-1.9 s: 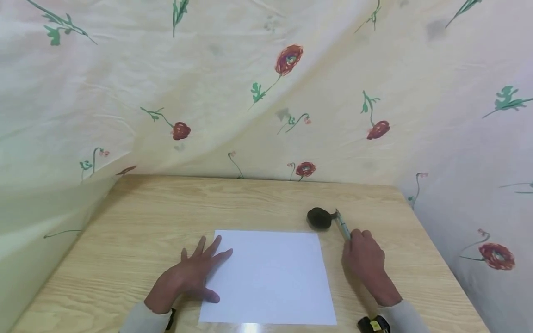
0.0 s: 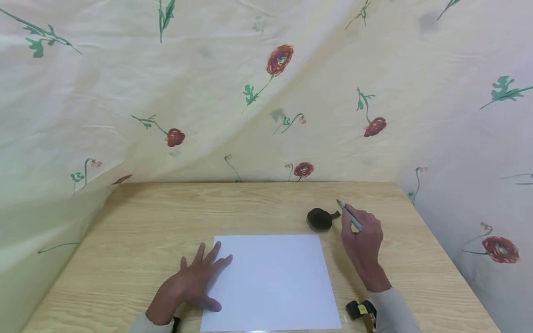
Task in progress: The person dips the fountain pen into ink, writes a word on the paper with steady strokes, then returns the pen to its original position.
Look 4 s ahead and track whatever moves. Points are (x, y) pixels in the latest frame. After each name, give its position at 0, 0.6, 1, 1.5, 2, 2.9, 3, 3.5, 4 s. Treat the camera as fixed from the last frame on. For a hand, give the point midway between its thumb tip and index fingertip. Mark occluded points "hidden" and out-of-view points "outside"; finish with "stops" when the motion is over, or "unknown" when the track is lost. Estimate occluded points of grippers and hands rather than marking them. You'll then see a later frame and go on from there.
grey-green fountain pen: (351, 216) (341, 217) (336, 216) (334, 219) (334, 219) (324, 217) (315, 219) (269, 233) (251, 249)
right hand: (356, 210) (340, 209) (336, 215) (334, 219) (334, 219) (318, 210) (309, 212) (263, 231) (246, 250)

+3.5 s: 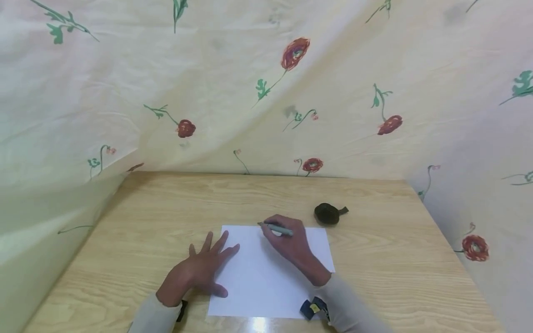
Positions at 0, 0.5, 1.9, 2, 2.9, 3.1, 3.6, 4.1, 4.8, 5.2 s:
grey-green fountain pen: (277, 228) (259, 243) (257, 247) (258, 247) (263, 247) (265, 248) (267, 248) (272, 248) (275, 248) (279, 248)
right hand: (271, 226) (254, 244) (252, 249) (253, 249) (260, 249) (260, 249) (262, 249) (267, 250) (271, 249) (275, 249)

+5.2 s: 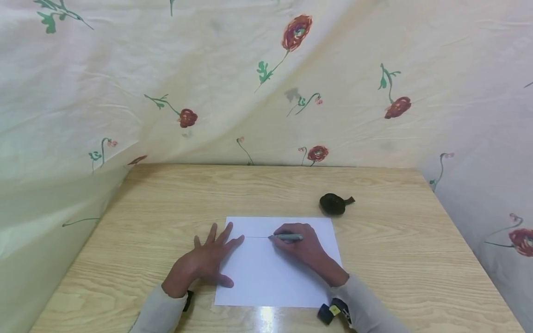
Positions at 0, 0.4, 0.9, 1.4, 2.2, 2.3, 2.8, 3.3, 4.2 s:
grey-green fountain pen: (286, 237) (290, 238) (293, 237) (299, 238) (308, 237) (309, 237) (324, 237) stops
right hand: (282, 238) (286, 238) (290, 238) (294, 238) (303, 237) (305, 238) (316, 238) stops

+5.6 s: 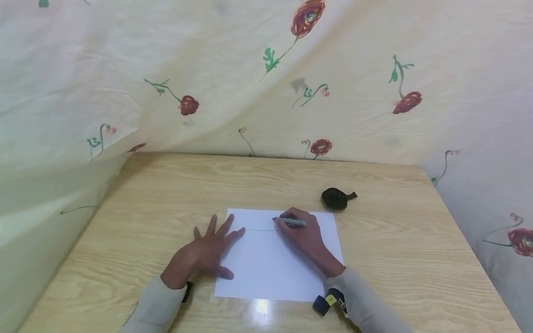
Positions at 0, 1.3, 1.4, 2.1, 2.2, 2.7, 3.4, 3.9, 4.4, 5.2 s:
grey-green fountain pen: (290, 221) (290, 223) (290, 223) (289, 223) (289, 224) (290, 227) (290, 228) (289, 232) (288, 235) (286, 241)
right hand: (286, 221) (287, 222) (287, 222) (286, 223) (286, 223) (288, 226) (286, 227) (285, 230) (284, 234) (282, 240)

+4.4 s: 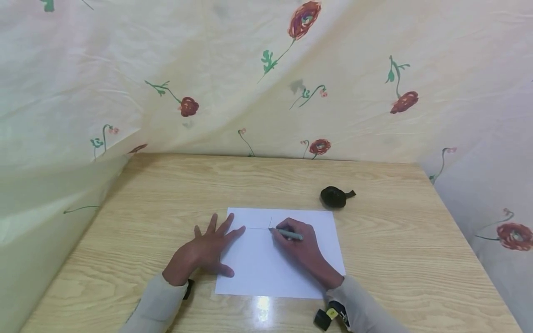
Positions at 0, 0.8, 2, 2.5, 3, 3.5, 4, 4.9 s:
grey-green fountain pen: (286, 233) (285, 239) (281, 249) (277, 256) (273, 261) (271, 265) (266, 271) (268, 267)
right hand: (283, 232) (281, 238) (277, 248) (272, 255) (269, 258) (265, 263) (261, 268) (264, 262)

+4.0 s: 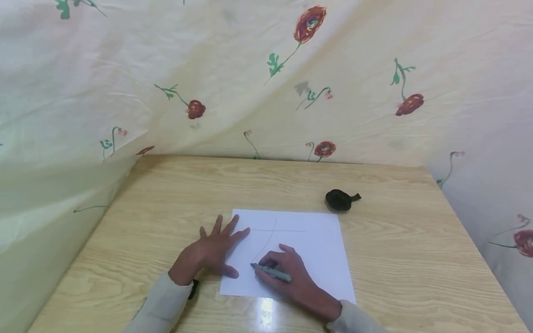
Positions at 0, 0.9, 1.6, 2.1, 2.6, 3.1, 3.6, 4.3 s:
grey-green fountain pen: (272, 272) (273, 268) (289, 246) (289, 241) (289, 242) (289, 241) (289, 242) (291, 247)
right hand: (266, 269) (269, 263) (286, 241) (288, 236) (288, 238) (289, 237) (289, 238) (291, 243)

